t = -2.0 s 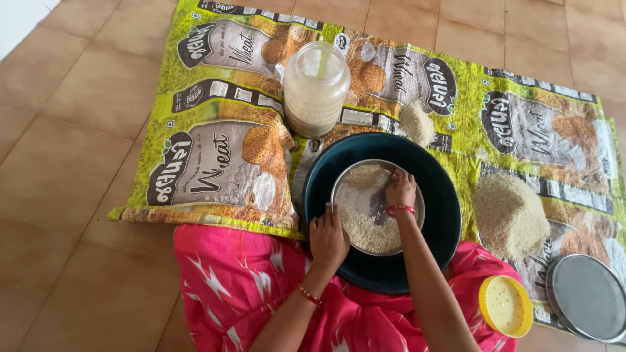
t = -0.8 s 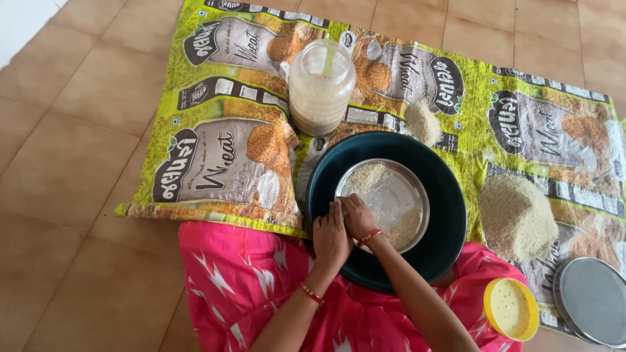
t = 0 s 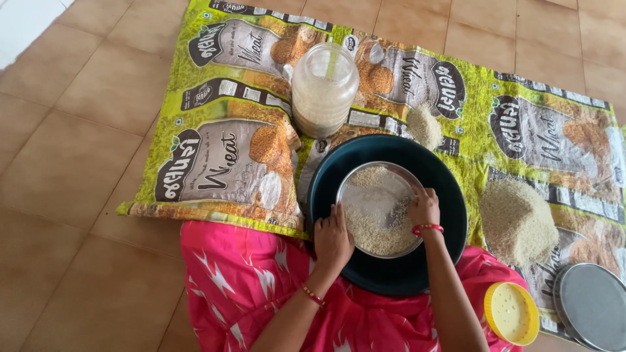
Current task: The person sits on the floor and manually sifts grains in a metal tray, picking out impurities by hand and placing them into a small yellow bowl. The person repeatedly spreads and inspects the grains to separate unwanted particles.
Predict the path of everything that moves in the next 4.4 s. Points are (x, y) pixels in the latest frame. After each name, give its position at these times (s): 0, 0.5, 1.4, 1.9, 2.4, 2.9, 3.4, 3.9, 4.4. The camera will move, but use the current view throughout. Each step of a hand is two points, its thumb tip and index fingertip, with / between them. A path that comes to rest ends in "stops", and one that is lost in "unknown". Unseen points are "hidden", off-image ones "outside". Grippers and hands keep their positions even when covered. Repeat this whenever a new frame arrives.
pale loose grains: (378, 232) (369, 228) (374, 232) (370, 231) (369, 232) (401, 231) (380, 236) (377, 234) (399, 229)
right hand: (416, 202)/(413, 188) (380, 213)/(371, 203) (388, 200)/(382, 187) (376, 198)/(372, 187) (365, 197)/(355, 191) (362, 224)/(349, 223) (394, 201)/(385, 189) (383, 185)/(371, 180) (366, 219)/(350, 208)

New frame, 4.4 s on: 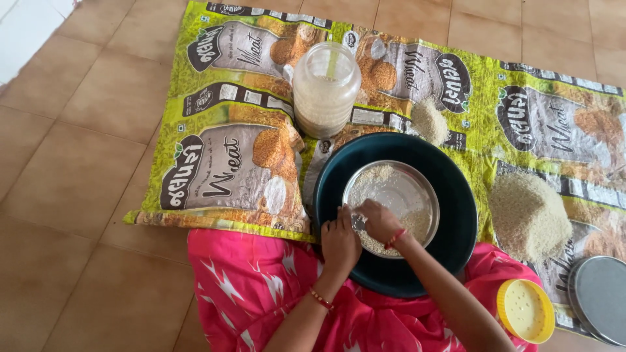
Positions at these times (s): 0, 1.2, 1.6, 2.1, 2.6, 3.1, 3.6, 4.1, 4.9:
pale loose grains: (407, 229) (394, 234) (393, 234) (394, 233) (408, 225) (394, 233) (383, 234) stops
right hand: (373, 219)/(356, 209) (424, 195)/(422, 183) (403, 185)/(397, 170) (407, 180)/(399, 175) (367, 226)/(357, 216) (421, 204)/(417, 187) (388, 200)/(377, 188) (382, 196)/(363, 182) (385, 204)/(377, 200)

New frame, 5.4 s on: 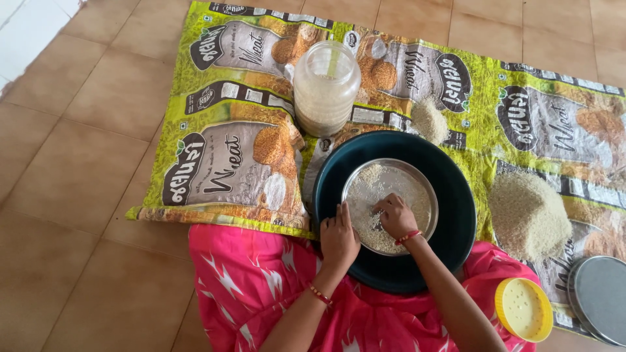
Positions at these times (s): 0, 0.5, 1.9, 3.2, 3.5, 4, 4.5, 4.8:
pale loose grains: (378, 233) (376, 231) (392, 224) (382, 227) (381, 232) (385, 231) (382, 230) (380, 231)
right hand: (385, 212)/(377, 211) (383, 210)/(379, 206) (444, 210)/(446, 208) (410, 209)/(404, 191) (395, 196)/(390, 177) (386, 190)/(377, 178) (378, 189)/(367, 180) (378, 188)/(367, 183)

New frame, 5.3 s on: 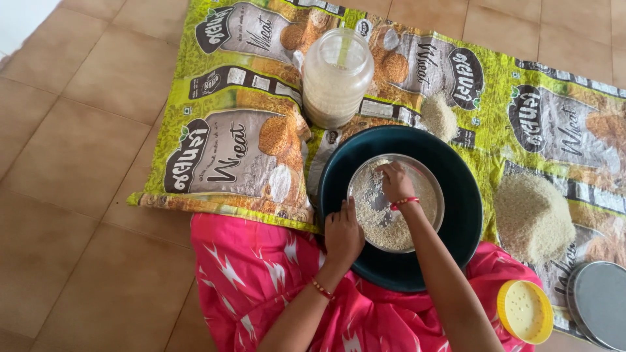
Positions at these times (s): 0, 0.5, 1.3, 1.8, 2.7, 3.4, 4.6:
pale loose grains: (384, 226) (384, 225) (381, 225) (380, 224) (412, 222) (402, 232) (388, 233)
right hand: (386, 177)/(375, 172) (385, 178)/(373, 171) (380, 188)/(368, 175) (381, 188)/(370, 180) (374, 221)/(364, 212) (439, 209)/(439, 198) (394, 206)/(397, 205)

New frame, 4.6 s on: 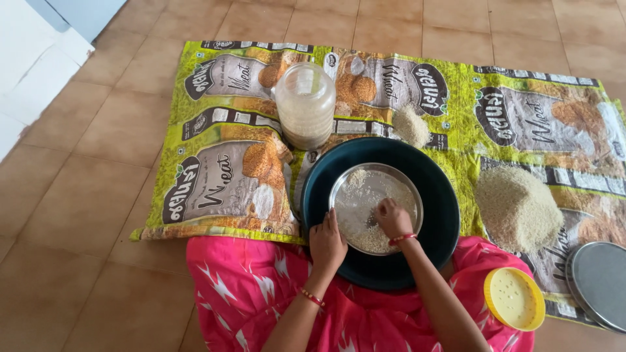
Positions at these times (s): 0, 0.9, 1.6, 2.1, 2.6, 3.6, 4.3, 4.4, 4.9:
right hand: (377, 210)/(380, 209) (381, 208)/(378, 205) (373, 210)/(372, 208) (495, 234)/(497, 231) (525, 277)/(521, 273) (404, 199)/(400, 191) (378, 200)/(372, 194) (390, 190)/(385, 181) (369, 205)/(359, 201)

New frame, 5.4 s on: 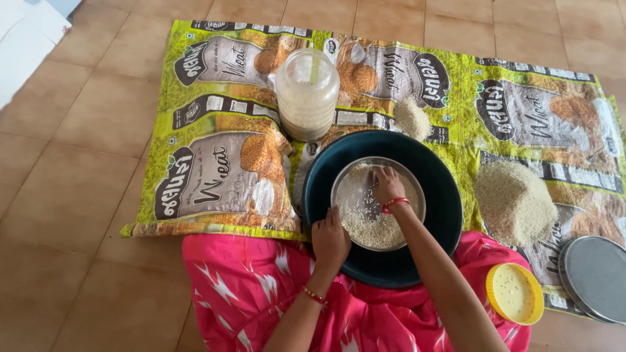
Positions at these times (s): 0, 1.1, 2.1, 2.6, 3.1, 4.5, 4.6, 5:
right hand: (378, 185)/(371, 168) (378, 179)/(371, 171) (372, 184)/(375, 184) (388, 179)/(393, 175) (401, 186)/(403, 180) (402, 193)/(400, 185) (387, 186)/(383, 179) (363, 192)/(346, 181)

